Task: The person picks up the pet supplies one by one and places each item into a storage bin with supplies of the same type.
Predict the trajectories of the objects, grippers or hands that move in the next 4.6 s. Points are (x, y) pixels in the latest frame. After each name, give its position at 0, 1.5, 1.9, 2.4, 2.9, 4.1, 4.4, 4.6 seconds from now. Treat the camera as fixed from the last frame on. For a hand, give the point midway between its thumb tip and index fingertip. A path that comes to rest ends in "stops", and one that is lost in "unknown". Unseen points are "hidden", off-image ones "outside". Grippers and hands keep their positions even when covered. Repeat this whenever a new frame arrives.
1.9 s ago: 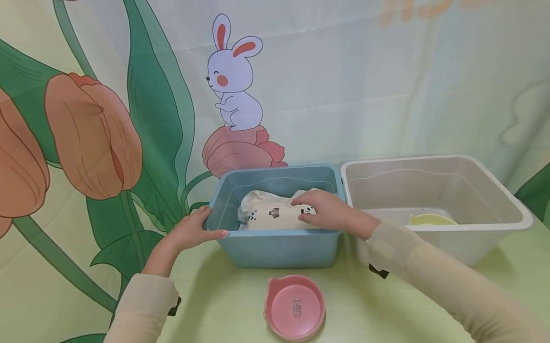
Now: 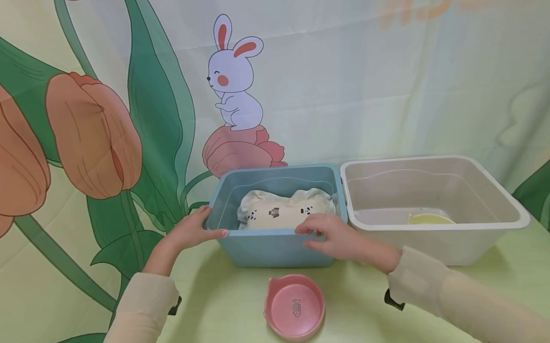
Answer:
right hand: (291, 232) (295, 263) (296, 267) (298, 270) (300, 271) stops

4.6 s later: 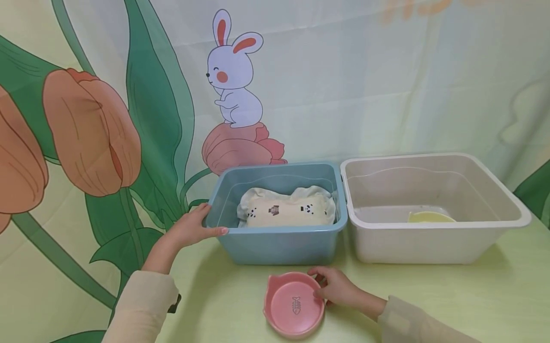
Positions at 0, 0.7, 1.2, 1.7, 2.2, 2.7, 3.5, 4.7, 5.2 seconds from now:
pink cat-ear pet bowl: (294, 304) (295, 304) (295, 304) (295, 305) (298, 305) (302, 303) (308, 299) (320, 273) (325, 259)
right hand: (299, 272) (300, 274) (301, 273) (301, 271) (302, 268) (305, 264) (309, 258) (318, 232) (323, 222)

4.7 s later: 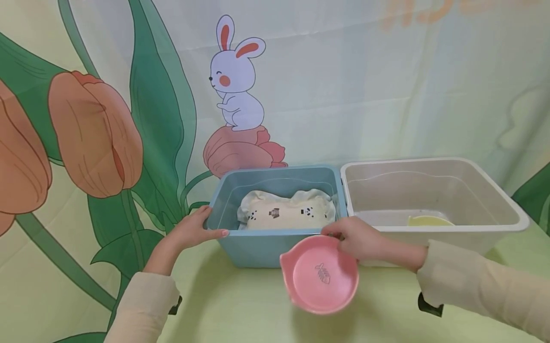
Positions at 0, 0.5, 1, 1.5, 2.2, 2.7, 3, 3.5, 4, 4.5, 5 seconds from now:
pink cat-ear pet bowl: (321, 274) (326, 261) (336, 239) (344, 229) (352, 213) (358, 201) (362, 194) (369, 187) (375, 184) (375, 186) (379, 186)
right hand: (318, 234) (324, 224) (333, 206) (340, 197) (342, 184) (348, 173) (354, 168) (361, 162) (368, 162) (368, 164) (371, 165)

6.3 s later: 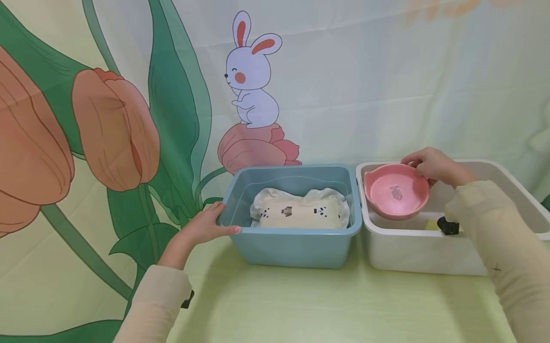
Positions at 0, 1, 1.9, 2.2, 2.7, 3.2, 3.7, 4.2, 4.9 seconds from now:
pink cat-ear pet bowl: (397, 191) (401, 190) (400, 192) (398, 193) (398, 197) (397, 200) (395, 202) (395, 206) (396, 209)
right hand: (388, 169) (391, 170) (390, 175) (388, 177) (387, 178) (385, 180) (381, 182) (378, 184) (377, 187)

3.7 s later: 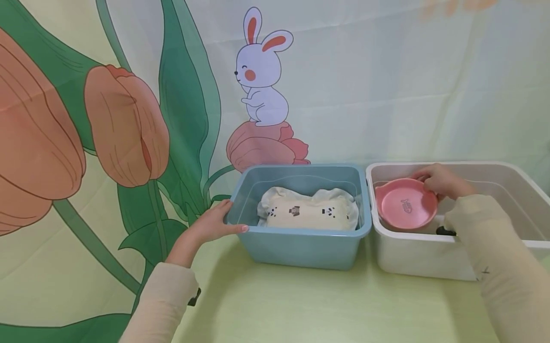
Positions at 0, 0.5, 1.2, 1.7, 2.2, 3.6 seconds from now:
pink cat-ear pet bowl: (407, 204) (406, 208) (408, 211) (409, 213) hidden (408, 220)

